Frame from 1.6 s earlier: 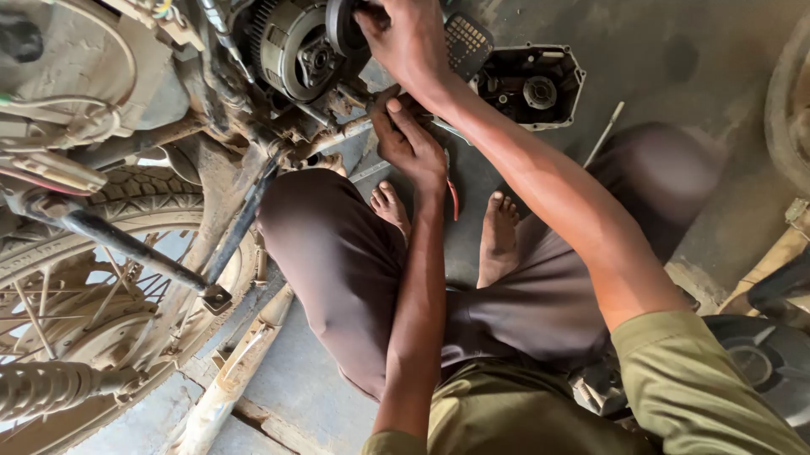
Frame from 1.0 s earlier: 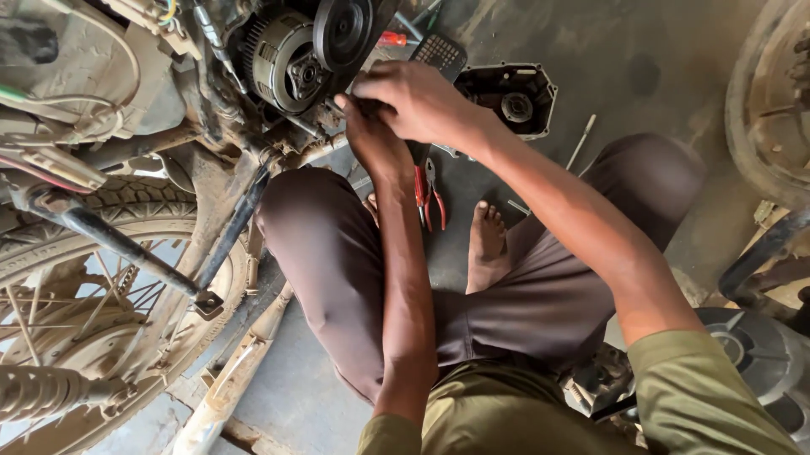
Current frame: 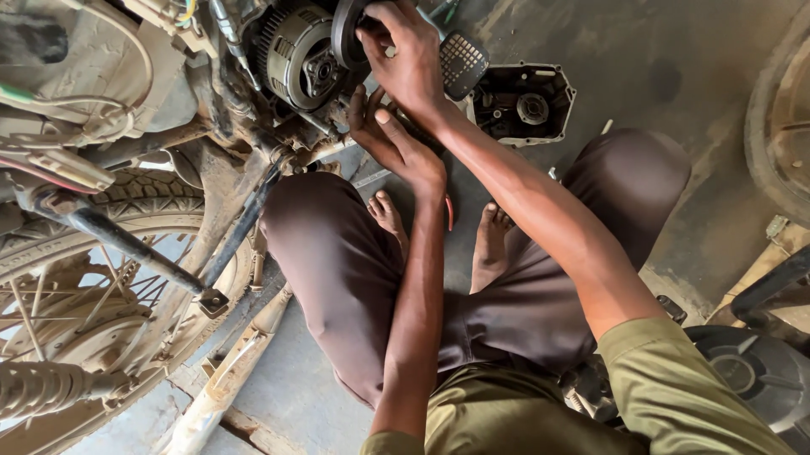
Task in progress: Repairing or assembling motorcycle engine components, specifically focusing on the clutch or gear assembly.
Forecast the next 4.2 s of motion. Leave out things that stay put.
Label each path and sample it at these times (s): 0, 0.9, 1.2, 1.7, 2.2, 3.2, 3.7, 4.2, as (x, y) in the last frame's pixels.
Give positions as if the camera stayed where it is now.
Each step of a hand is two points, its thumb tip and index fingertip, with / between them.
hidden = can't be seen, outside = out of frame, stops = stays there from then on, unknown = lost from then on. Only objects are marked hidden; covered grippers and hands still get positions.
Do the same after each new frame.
right hand: (361, 30)/(366, 13) (363, 32)/(365, 5) (365, 30)/(366, 4) (373, 16)/(369, 10) (374, 19)/(368, 14) (366, 23)/(363, 21) (366, 33)/(372, 11) (365, 36)/(367, 13)

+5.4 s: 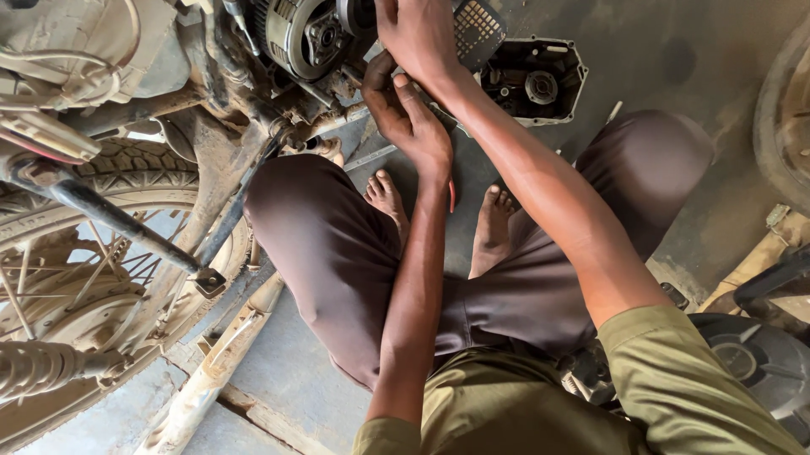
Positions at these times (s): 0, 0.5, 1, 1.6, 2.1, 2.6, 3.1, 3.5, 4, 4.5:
left hand: (398, 79)/(387, 59) (398, 81)/(389, 63) (399, 81)/(392, 66) (398, 82)/(390, 68) (399, 87)/(393, 74) (397, 91)/(393, 78) (391, 94)/(387, 79) stops
right hand: outside (385, 3)/(390, 1) (392, 1)/outside (390, 8)/outside (386, 14)/outside (388, 23)/outside (384, 28)/(378, 6) (381, 29)/(377, 5) (375, 25)/outside (368, 19)/outside

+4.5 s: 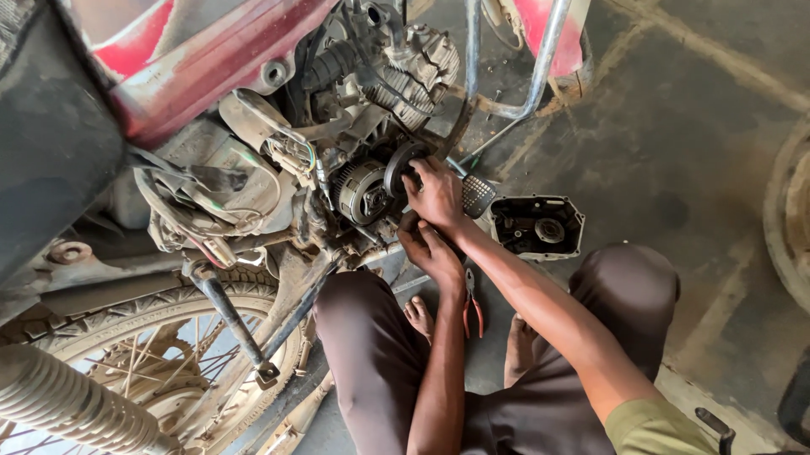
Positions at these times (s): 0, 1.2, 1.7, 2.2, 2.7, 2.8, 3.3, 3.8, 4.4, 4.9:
red-handled pliers: (471, 305) hidden (473, 295) (535, 240) (525, 216) (509, 222) (527, 207) (535, 210) (505, 144) (480, 156)
red-handled screwdriver: hidden hidden (465, 265) (490, 171) (448, 154) (444, 159) (449, 143) (446, 136) (454, 130) (454, 140)
left hand: (422, 221)/(415, 213) (421, 227)/(418, 218) (426, 220)/(427, 215) (498, 176)/(504, 183) (454, 145)/(452, 147) (476, 143)/(459, 150) (463, 136)/(448, 134) (459, 124)/(442, 130) (462, 127)/(446, 127) (467, 126)/(446, 125)
right hand: (405, 176)/(412, 162) (443, 294)/(464, 283) (459, 275)/(466, 280) (499, 208)/(500, 208) (516, 176)/(503, 179) (514, 190)/(502, 193) (523, 191)/(525, 198) (522, 195)/(529, 205) (519, 143)/(537, 87) (496, 180)/(478, 137)

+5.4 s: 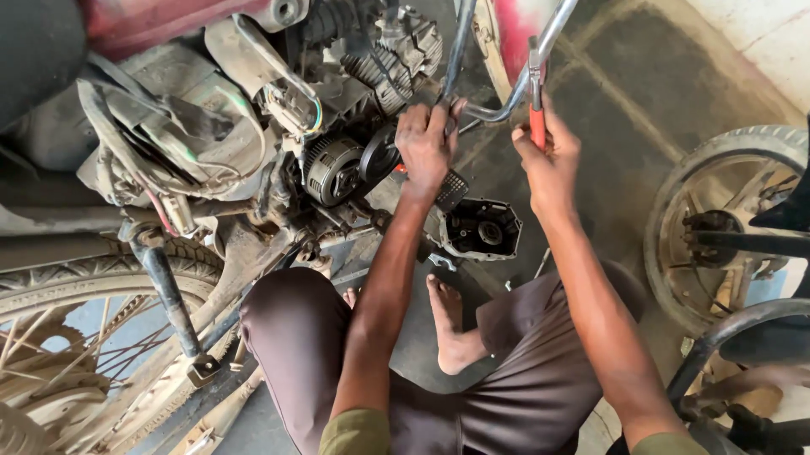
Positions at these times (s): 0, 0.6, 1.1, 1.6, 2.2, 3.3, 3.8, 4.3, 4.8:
red-handled pliers: (535, 101) (520, 103) (506, 122) (484, 140) (493, 134) (544, 111) (459, 148) (499, 125) (520, 110)
red-handled screwdriver: (445, 128) (434, 137) (425, 127) (420, 126) (443, 144) (433, 119) (433, 124) (429, 125) (450, 120)
left hand: (461, 105)/(446, 113) (451, 106)/(434, 118) (426, 96)/(420, 124) (420, 94)/(415, 121) (446, 126)/(435, 146) (429, 93)/(428, 115) (445, 103)/(424, 113) (424, 107)/(420, 119) (447, 114)/(437, 120)
right hand: (516, 136)/(539, 91) (501, 138)/(522, 92) (490, 148)/(511, 100) (482, 155)/(495, 118) (491, 154)/(507, 106) (517, 147)/(554, 98) (469, 171)/(459, 137) (485, 145)/(497, 113) (496, 131)/(529, 85)

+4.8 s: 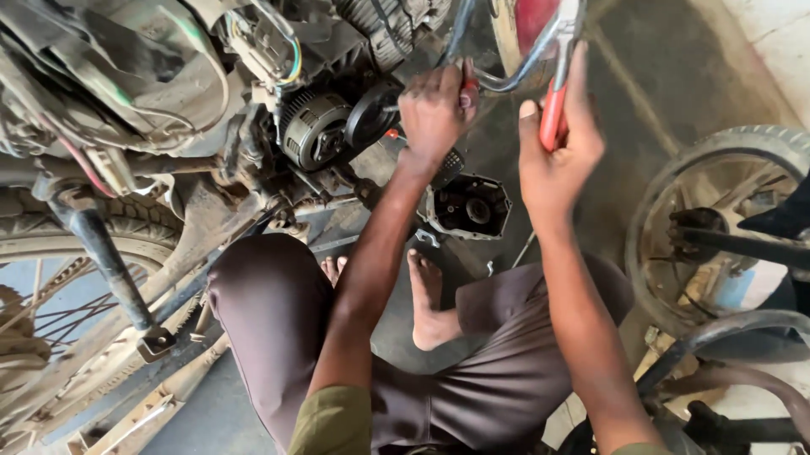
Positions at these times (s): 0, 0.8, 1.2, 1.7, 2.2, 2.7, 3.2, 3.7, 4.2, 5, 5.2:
red-handled pliers: (557, 86) (515, 97) (467, 104) (550, 87) (522, 90) (516, 96) (510, 99) (460, 106) (530, 89) (531, 100) (471, 105)
red-handled screwdriver: (466, 88) (451, 87) (448, 87) (447, 82) (446, 92) (443, 86) (438, 83) (441, 84) (443, 85) (439, 74) (439, 74)
left hand: (463, 81)/(453, 86) (451, 64)/(440, 73) (452, 71)/(436, 69) (451, 80)/(437, 73) (445, 64)/(437, 77) (441, 64)/(433, 73) (435, 53)/(429, 75) (455, 68)/(430, 69) (445, 71)/(431, 72) (445, 63)/(428, 58) (445, 67)/(428, 57)
right hand: (524, 107)/(574, 57) (491, 127)/(527, 75) (474, 139)/(489, 85) (510, 117)/(541, 65) (503, 115)/(539, 64) (496, 123)/(530, 73) (490, 125)/(523, 76) (470, 135)/(474, 85) (511, 109)/(553, 62) (489, 119)/(500, 81) (474, 124)/(482, 69)

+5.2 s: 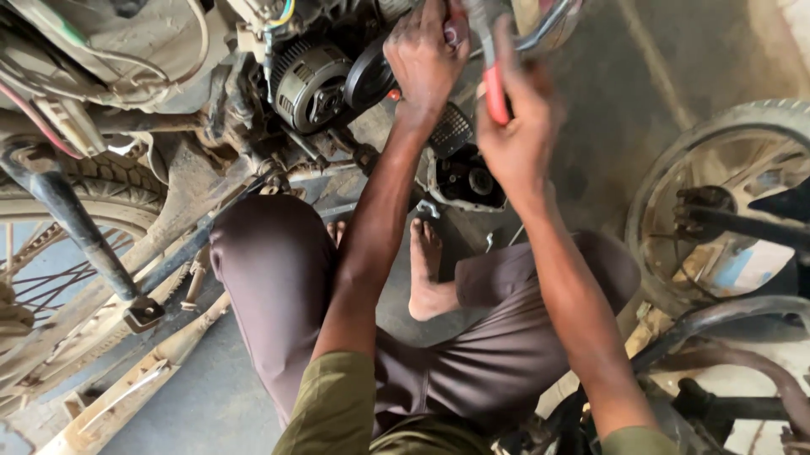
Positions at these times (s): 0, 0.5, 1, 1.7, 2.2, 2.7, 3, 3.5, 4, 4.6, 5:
red-handled pliers: (490, 66) (579, 60) (474, 69) (566, 74) (514, 76) (481, 79) (697, 110) (552, 219) (511, 238) (511, 229) (511, 229)
red-handled screwdriver: (453, 30) (446, 29) (448, 35) (450, 42) (475, 58) (503, 74) (521, 85) (450, 201) (400, 202) (400, 238) (400, 224)
round metal plate with bearing: (481, 181) (481, 181) (481, 181) (481, 181) (481, 181) (481, 181) (481, 181) (481, 181) (481, 181) (488, 173) (496, 174)
left hand: (460, 23)/(442, 10) (451, 21)/(435, 29) (451, 37)/(436, 27) (461, 32)/(444, 44) unknown
right hand: (491, 87)/(504, 22) (524, 73)/(552, 26) (472, 91)/(479, 48) (532, 76)/(569, 37) (488, 84)/(516, 43) (508, 89)/(515, 59) (648, 77)/(687, 101) (543, 199)/(539, 202) (516, 212)/(524, 208) (484, 182)/(495, 165) (494, 183)/(498, 177)

